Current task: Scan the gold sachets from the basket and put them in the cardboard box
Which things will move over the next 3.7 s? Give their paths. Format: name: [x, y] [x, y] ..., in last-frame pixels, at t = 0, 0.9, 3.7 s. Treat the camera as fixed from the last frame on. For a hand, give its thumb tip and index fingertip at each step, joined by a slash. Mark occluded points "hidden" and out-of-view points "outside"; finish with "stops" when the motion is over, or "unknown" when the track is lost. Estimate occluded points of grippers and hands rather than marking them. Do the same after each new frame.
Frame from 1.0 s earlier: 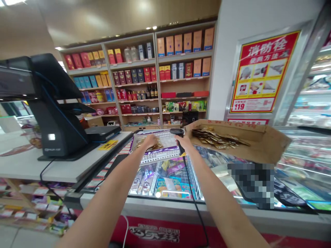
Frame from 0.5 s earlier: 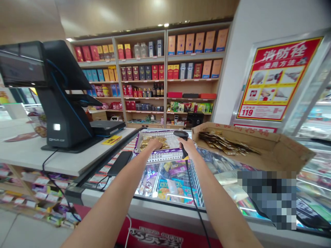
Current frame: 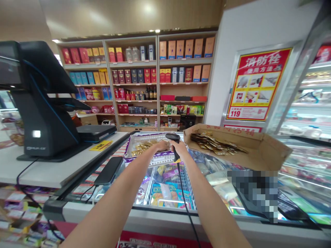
gold sachet: hidden [164, 146] [162, 134]
left hand: [169, 147]/[170, 147] [164, 149]/[159, 149] [161, 141]/[158, 134]

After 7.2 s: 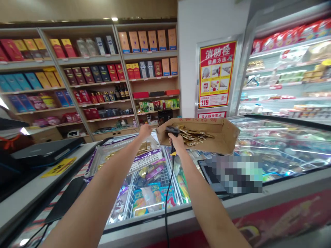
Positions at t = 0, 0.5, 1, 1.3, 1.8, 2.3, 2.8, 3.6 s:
black handheld barcode scanner: [173, 134] [147, 142] [147, 142] [148, 142] [148, 142] [147, 143] [147, 142] [144, 144]
gold sachet: hidden hidden hidden [132, 149] [126, 139] [131, 135] [126, 132] [133, 135]
left hand: [151, 129]/[153, 129] [137, 153]/[134, 154] [141, 152]/[135, 153] [134, 147]/[132, 151] [124, 144]/[123, 141] [129, 141]/[129, 137] [125, 137]/[124, 135] [128, 138]/[129, 137]
right hand: [168, 134]/[170, 137] [141, 143]/[144, 148] [142, 144]/[145, 149] [143, 143]/[146, 148] [143, 144]/[146, 148] [142, 144]/[145, 147] [141, 145]/[145, 147] [139, 148]/[144, 152]

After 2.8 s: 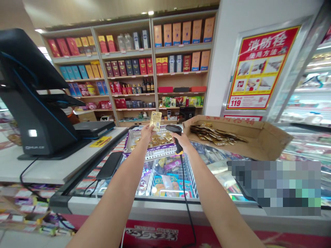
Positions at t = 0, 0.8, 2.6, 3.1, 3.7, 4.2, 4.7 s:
black handheld barcode scanner: [176, 132] [173, 133] [219, 132] [199, 129] [175, 132] stops
right hand: [170, 134]/[173, 136] [168, 136]/[172, 140] [215, 131]/[215, 134] [194, 129]/[195, 132] [170, 134]/[172, 137] stops

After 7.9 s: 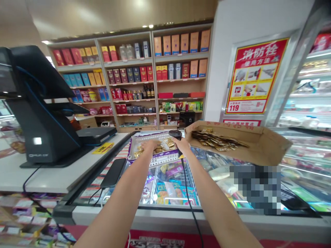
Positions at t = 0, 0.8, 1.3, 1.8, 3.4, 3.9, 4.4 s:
black handheld barcode scanner: [176, 136] [177, 138] [173, 140] [173, 140] [218, 140] [209, 138] [180, 136]
gold sachet: hidden [162, 136] [163, 131] [163, 131] [210, 133] hidden hidden
right hand: [173, 138]/[175, 141] [172, 140]/[174, 143] [169, 144]/[171, 144] [170, 144]/[172, 145] [213, 138]/[210, 141] [204, 136]/[202, 139] [175, 139]/[178, 142]

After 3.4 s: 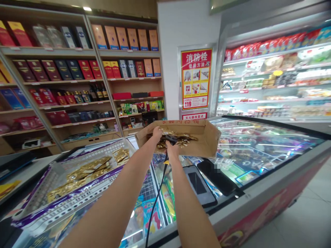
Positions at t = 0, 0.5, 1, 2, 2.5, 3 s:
black handheld barcode scanner: [171, 142] [161, 142] [125, 150] [114, 158] [111, 162] [112, 162]
left hand: [162, 124]/[163, 123] [138, 135]/[138, 135] [101, 163]/[92, 166] [94, 152]/[95, 152] stops
right hand: [166, 141]/[164, 145] [156, 142]/[155, 145] [118, 154]/[123, 158] [107, 164]/[113, 165] [104, 168]/[111, 171] [105, 168]/[112, 171]

